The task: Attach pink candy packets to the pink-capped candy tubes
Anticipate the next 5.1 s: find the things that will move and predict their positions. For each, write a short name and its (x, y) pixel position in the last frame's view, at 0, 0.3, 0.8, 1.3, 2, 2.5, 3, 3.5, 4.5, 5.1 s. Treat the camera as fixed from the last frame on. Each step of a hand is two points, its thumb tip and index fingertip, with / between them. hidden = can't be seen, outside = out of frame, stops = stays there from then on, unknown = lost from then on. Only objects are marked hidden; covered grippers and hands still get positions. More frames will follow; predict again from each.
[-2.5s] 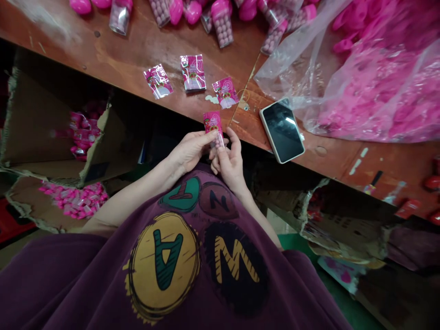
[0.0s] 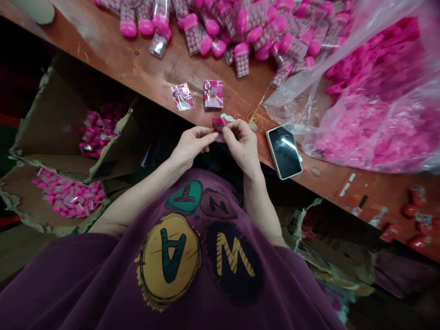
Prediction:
pink candy packet: (219, 126) (226, 128) (227, 123) (215, 107) (220, 122) (225, 128) (233, 134) (235, 137) (172, 121) hidden
pink-capped candy tube: (241, 60) (241, 60) (241, 60) (245, 61) (236, 138) (229, 149) (232, 149) (231, 151) (180, 134) hidden
pink candy packet: (182, 96) (182, 96) (182, 96) (182, 96) (182, 96) (182, 96) (182, 96) (182, 96) (182, 96) (183, 110)
left hand: (218, 132)/(213, 135) (224, 131)/(220, 137) (234, 127)/(222, 137) (212, 114)/(206, 121) (220, 119)/(216, 130) (233, 129)/(228, 141) (242, 142)/(237, 149) (241, 140)/(235, 150) (171, 120)/(177, 125) (189, 113)/(189, 123)
right hand: (222, 125)/(225, 132) (234, 122)/(240, 116) (230, 127)/(230, 121) (241, 74)/(246, 67) (236, 139)/(236, 136) (231, 153)/(232, 145) (234, 154)/(238, 143) (233, 151)/(235, 139) (200, 137)/(198, 126) (195, 131)/(188, 120)

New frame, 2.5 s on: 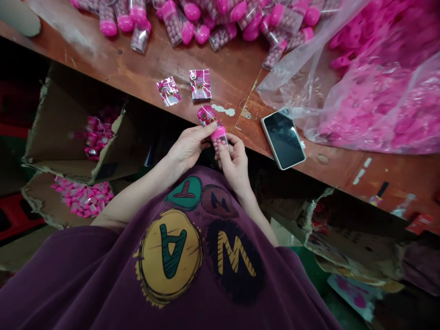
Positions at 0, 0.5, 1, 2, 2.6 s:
pink candy packet: (207, 116) (217, 122) (220, 126) (158, 118) hidden
pink-capped candy tube: (219, 140) (224, 140) (223, 142) (169, 129) hidden
pink candy packet: (168, 90) (168, 90) (168, 90) (168, 90) (169, 104)
left hand: (219, 118)/(217, 132) (231, 131)/(227, 139) (230, 129)/(225, 141) (157, 115)/(164, 121) (176, 106)/(178, 117)
right hand: (219, 144)/(223, 135) (224, 145)/(230, 132) (222, 141)/(227, 129) (188, 130)/(185, 119) (185, 125)/(177, 114)

